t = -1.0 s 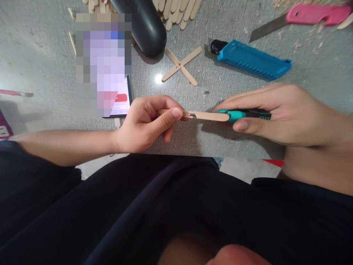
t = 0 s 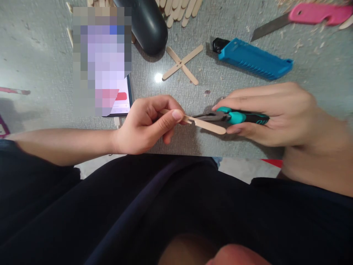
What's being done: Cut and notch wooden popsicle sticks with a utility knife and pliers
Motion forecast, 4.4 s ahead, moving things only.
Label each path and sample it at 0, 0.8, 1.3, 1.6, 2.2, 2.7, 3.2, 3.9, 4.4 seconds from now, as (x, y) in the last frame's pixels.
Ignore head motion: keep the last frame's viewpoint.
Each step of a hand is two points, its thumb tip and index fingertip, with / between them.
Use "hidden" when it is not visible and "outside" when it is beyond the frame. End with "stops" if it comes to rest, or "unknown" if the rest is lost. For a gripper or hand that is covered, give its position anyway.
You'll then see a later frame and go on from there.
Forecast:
notched wooden popsicle stick: (197, 122) (195, 105) (189, 97) (188, 100) (189, 96) (184, 94) (184, 95) (183, 90) (183, 91)
teal-handled needle-nose pliers: (233, 116) (233, 104) (234, 103) (239, 91) (230, 96) (226, 104) (225, 106) (228, 95) (226, 102)
left hand: (212, 107)/(182, 125) (198, 101)/(177, 132) (211, 125)/(181, 148) (209, 125)/(185, 146) (193, 109)/(191, 122) (183, 114)/(187, 118) (182, 112)/(188, 117) (193, 102)/(185, 118) (184, 107)/(188, 113)
right hand: (225, 133)/(213, 118) (218, 124)/(226, 94) (207, 129)/(228, 84) (218, 118)/(233, 77) (213, 115)/(221, 89) (209, 121)/(211, 103) (206, 124)/(209, 109) (206, 118)/(218, 90) (207, 119)/(210, 102)

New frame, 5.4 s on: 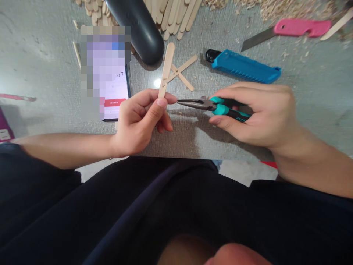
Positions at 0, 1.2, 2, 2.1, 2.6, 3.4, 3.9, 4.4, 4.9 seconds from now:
notched wooden popsicle stick: (165, 77) (180, 98) (180, 98) (180, 98) (180, 98) (179, 95) stops
teal-handled needle-nose pliers: (219, 107) (220, 108) (219, 108) (219, 108) (220, 109) (226, 96) (224, 99) (222, 105) (222, 105)
left hand: (171, 96)/(174, 103) (182, 115)/(185, 116) (182, 115)/(186, 115) (181, 115)/(186, 115) (181, 116)/(188, 114) (192, 111)/(182, 119) (188, 107)/(183, 117) (184, 110)/(183, 118) (181, 111)/(184, 116)
right hand: (200, 122)/(204, 108) (204, 122)/(203, 110) (204, 119)/(201, 109) (204, 120)/(201, 109) (203, 120)/(203, 112) (199, 119)/(232, 83) (203, 118)/(209, 99) (204, 118)/(208, 105) (207, 118)/(207, 107)

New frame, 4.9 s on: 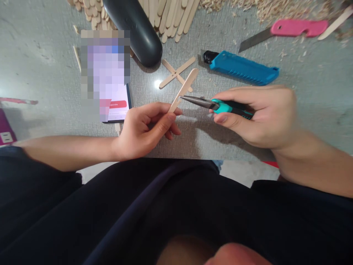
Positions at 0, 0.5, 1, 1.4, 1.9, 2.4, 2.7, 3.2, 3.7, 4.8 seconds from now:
notched wooden popsicle stick: (180, 96) (179, 98) (178, 96) (176, 92) (179, 93) (180, 98) (186, 109) (187, 115) (186, 113) (185, 108)
teal-handled needle-nose pliers: (220, 106) (223, 102) (225, 96) (218, 108) (222, 103) (221, 106) (223, 109) (223, 113) (222, 113) (223, 105)
left hand: (180, 112)/(183, 117) (181, 111)/(184, 119) (186, 109)/(184, 118) (183, 105)/(180, 115) (182, 107)/(182, 115) (180, 109)/(180, 117) (182, 110)/(178, 126) (184, 113)/(178, 126) (184, 112)/(176, 128) (186, 114)/(176, 131)
right hand: (205, 119)/(206, 108) (203, 124)/(220, 96) (204, 122)/(224, 84) (201, 122)/(209, 106) (205, 118)/(208, 104) (204, 119)/(206, 106) (208, 122)/(205, 107) (212, 126)/(206, 116) (208, 125)/(208, 116) (205, 125)/(211, 99)

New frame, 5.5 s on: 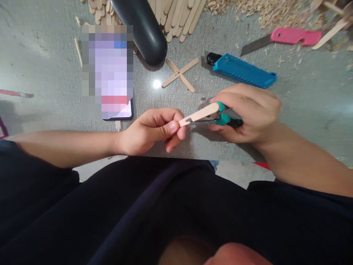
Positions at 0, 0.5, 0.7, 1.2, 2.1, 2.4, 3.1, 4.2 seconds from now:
notched wooden popsicle stick: (193, 118) (194, 116) (194, 116) (193, 115) (190, 106) (194, 110) (192, 110) (180, 100)
teal-handled needle-nose pliers: (222, 115) (221, 110) (222, 111) (222, 114) (223, 107) (221, 111) (222, 109) (254, 64)
left hand: (198, 125)/(178, 141) (200, 124)/(178, 139) (200, 125)/(179, 140) (200, 125)/(180, 140) (193, 115)/(179, 133) (199, 121)/(180, 138) (203, 118)/(180, 137) (188, 110)/(175, 123)
right hand: (204, 133)/(203, 105) (207, 129)/(203, 100) (206, 129)/(205, 97) (207, 132)/(210, 111) (206, 127)/(209, 97) (204, 132)/(206, 103) (207, 128)/(208, 100) (234, 85)/(246, 52)

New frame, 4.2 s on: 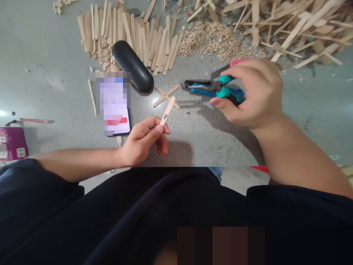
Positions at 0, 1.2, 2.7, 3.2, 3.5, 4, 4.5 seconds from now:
notched wooden popsicle stick: (165, 116) (166, 121) (167, 118) (167, 122) (168, 122) (168, 125) (167, 128)
teal-handled needle-nose pliers: (221, 87) (233, 67) (232, 75) stops
cross of two popsicle sticks: (166, 96) (166, 96) (177, 107) (182, 113) (185, 111) (172, 126) (169, 129)
left hand: (171, 123)/(165, 134) (172, 131)/(166, 137) (166, 127)/(170, 132) (165, 132)/(172, 135) (165, 134)/(174, 136) (162, 135)/(172, 136) (161, 138)/(168, 142)
right hand: (208, 102)/(213, 79) (222, 75)/(226, 68) (183, 110)/(187, 115) (186, 114)/(191, 119) (187, 115)/(194, 122) (175, 132)/(183, 137) (170, 137)/(176, 139)

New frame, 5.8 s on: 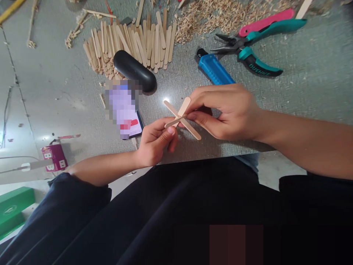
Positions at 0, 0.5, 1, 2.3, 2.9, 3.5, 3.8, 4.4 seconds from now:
notched wooden popsicle stick: (180, 116) (181, 119) (181, 120) (181, 119) (175, 113) (174, 115) (172, 113) (171, 113)
cross of two popsicle sticks: (181, 119) (182, 122) (184, 123) (184, 121) (180, 115) (178, 118) (175, 115) (174, 116)
left hand: (177, 125)/(181, 133) (179, 130)/(184, 139) (180, 129)/(186, 139) (185, 129)/(180, 141) (180, 123)/(179, 133) (180, 126)/(178, 133) (178, 123)/(175, 131) (176, 120)/(176, 131)
right hand: (184, 114)/(181, 120) (184, 120)/(186, 124) (185, 122)/(185, 129) (181, 123)/(181, 129) (182, 129)/(184, 117) (184, 132)/(186, 130) (183, 127)/(183, 127) (181, 126)/(178, 125)

